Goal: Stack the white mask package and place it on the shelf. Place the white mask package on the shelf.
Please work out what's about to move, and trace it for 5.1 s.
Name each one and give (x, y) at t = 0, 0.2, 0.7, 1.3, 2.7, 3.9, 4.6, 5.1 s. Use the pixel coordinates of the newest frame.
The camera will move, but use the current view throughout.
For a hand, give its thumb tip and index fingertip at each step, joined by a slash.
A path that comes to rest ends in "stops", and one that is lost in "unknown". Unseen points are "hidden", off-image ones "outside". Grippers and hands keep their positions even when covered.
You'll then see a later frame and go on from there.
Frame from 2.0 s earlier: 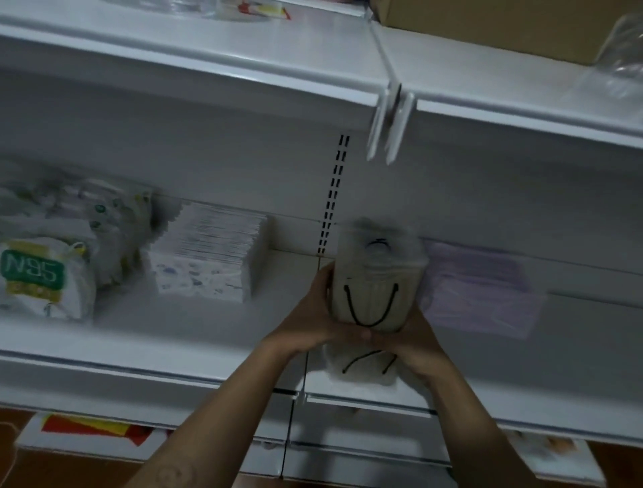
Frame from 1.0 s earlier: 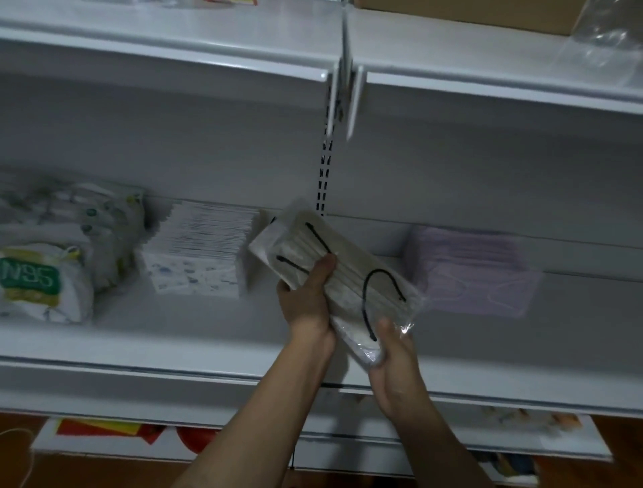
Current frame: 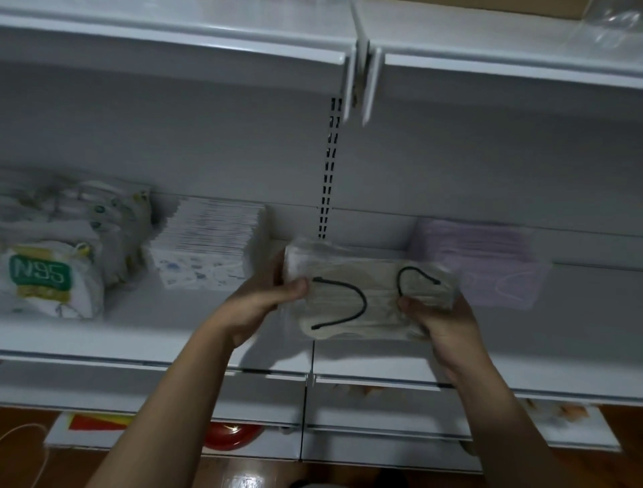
grey-white mask stack with black ear loops: (369, 295) (364, 300) (349, 268) (339, 260) (343, 249) stops
left hand: (313, 294)/(303, 244) (339, 317)/(300, 260) (326, 289)/(296, 238) (321, 283)/(287, 230) (307, 257)/(276, 236) (198, 375)/(179, 355) outside outside
right hand: (397, 306)/(408, 279) (390, 315)/(407, 283) (370, 289)/(384, 262) (360, 275)/(394, 232) (367, 266)/(402, 253) (252, 359)/(253, 320) (34, 382)/(37, 341) outside

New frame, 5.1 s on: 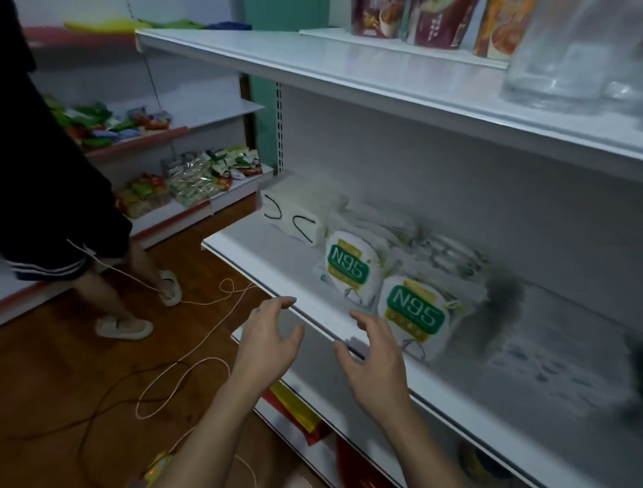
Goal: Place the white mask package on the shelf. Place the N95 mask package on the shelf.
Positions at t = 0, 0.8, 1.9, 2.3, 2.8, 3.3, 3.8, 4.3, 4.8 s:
left hand: (303, 319)/(293, 293) (268, 220)/(253, 203) (277, 203)/(278, 174) (277, 208)/(277, 177) (277, 210)/(280, 169) (288, 206)/(298, 181) (343, 265)/(333, 221) (357, 271)/(348, 248) (357, 284)/(342, 247)
right hand: (336, 341)/(346, 311) (274, 244)/(313, 233) (301, 223)/(326, 214) (296, 222)/(343, 224) (289, 223)/(316, 188) (289, 217)/(312, 185) (390, 298)/(454, 303) (422, 312)/(450, 306) (407, 317)/(452, 298)

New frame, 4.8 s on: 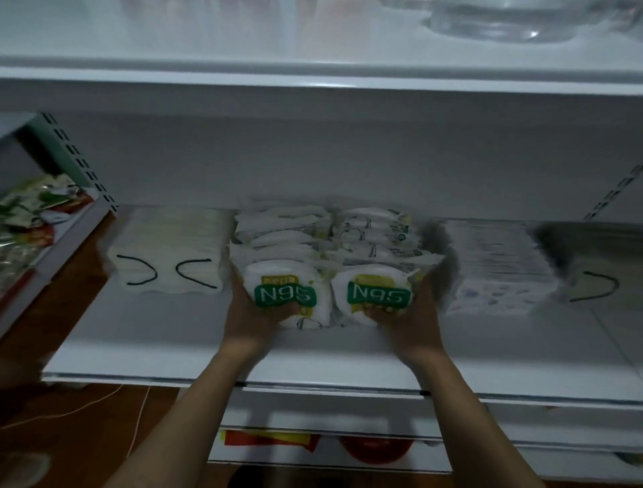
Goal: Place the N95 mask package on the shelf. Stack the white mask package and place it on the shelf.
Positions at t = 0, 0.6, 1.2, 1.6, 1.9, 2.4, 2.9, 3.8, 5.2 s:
bunch of N95 mask packages: (332, 264) (331, 266) (333, 265) (332, 267) (332, 267) (331, 266) (320, 269) stops
white patterned mask stack: (497, 268) (497, 268) (497, 268) (497, 268) (497, 268) (497, 268) (497, 268) (488, 268) (483, 268)
left hand: (297, 309)/(254, 272) (303, 305)/(246, 234) (306, 299)/(305, 219) (294, 318)/(229, 264) (298, 314)/(248, 273) (297, 308)/(245, 271) (400, 327)/(363, 258) (463, 232)/(453, 237) (442, 237)/(473, 240)
right hand: (365, 315)/(397, 272) (361, 309)/(428, 241) (355, 304)/(357, 222) (383, 320)/(447, 274) (375, 325)/(420, 282) (379, 310)/(434, 272) (432, 329)/(488, 288) (593, 256)/(539, 253) (562, 240)/(524, 239)

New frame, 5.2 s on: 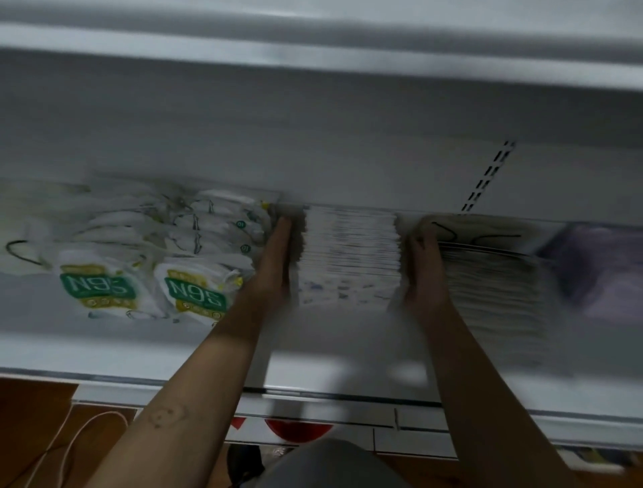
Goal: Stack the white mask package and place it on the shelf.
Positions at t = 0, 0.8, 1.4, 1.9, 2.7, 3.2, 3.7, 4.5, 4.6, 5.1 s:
grey-white mask stack with black ear loops: (490, 292) (490, 292) (490, 292) (490, 292) (490, 292) (490, 292) (484, 267) (463, 252) (463, 251) (468, 250)
white patterned mask stack: (348, 259) (349, 259) (351, 262) (365, 260) (347, 260) stops
left hand: (294, 224)/(325, 229) (298, 235)/(328, 239) (320, 220)/(300, 190) (353, 300)/(347, 214) (385, 327)/(368, 257) (457, 366)/(405, 315) (460, 303)/(451, 292) (476, 280)/(432, 247) (488, 277)/(428, 237) (471, 274)/(461, 242)
right hand: (421, 232)/(386, 229) (406, 233)/(378, 234) (430, 218)/(416, 210) (365, 296)/(395, 215) (387, 309)/(422, 242) (524, 371)/(572, 351) (582, 315)/(584, 308) (504, 277)/(550, 241) (501, 276)/(538, 237) (505, 275)/(510, 247)

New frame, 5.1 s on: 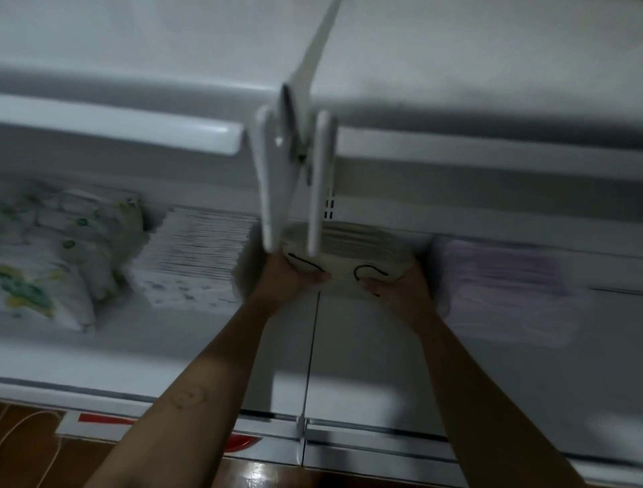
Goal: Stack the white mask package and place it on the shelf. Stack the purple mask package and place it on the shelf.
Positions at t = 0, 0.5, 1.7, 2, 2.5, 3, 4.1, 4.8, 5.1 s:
grey-white mask stack with black ear loops: (347, 259) (351, 316) (343, 269) (342, 265) (342, 271) (344, 265) (339, 271) stops
left hand: (326, 281)/(312, 249) (330, 358)/(307, 305) (321, 303)/(289, 248) (321, 298)/(281, 241) (311, 303)/(265, 255) (333, 303)/(331, 224) (312, 309)/(287, 281) (328, 299)/(329, 224) (343, 297)/(309, 221)
right hand: (357, 284)/(375, 256) (370, 366)/(395, 313) (363, 300)/(401, 260) (368, 298)/(397, 258) (371, 317)/(405, 273) (344, 293)/(364, 220) (356, 331)/(400, 292) (337, 297)/(353, 220) (331, 302)/(366, 230)

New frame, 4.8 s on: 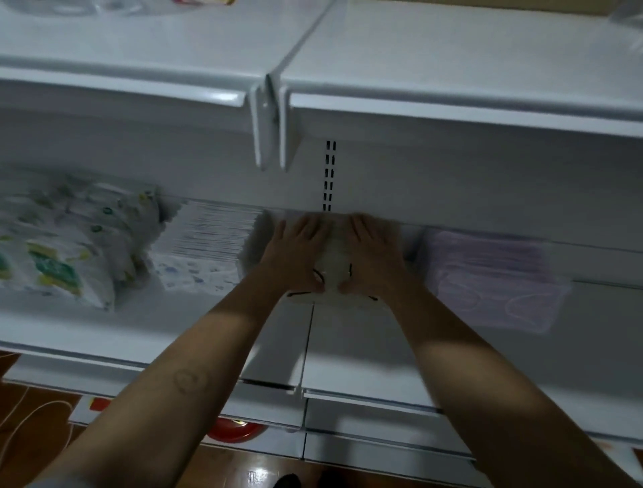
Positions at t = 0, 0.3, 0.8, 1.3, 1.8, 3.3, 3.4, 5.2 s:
purple mask stack: (494, 281) (494, 281) (494, 281) (494, 281) (487, 278) (489, 275) (482, 274) (525, 333)
left hand: (326, 284)/(327, 216) (338, 280)/(309, 213) (407, 322)/(388, 267) (472, 313)/(418, 255) (480, 302)/(401, 242) (482, 301)/(463, 258) (475, 302)/(441, 246) (486, 346)/(488, 316)
right hand: (333, 282)/(349, 212) (328, 286)/(361, 221) (457, 315)/(532, 278) (524, 314)/(583, 282) (511, 313)/(529, 262) (503, 312)/(523, 273) (500, 311)/(532, 264) (548, 370)/(570, 318)

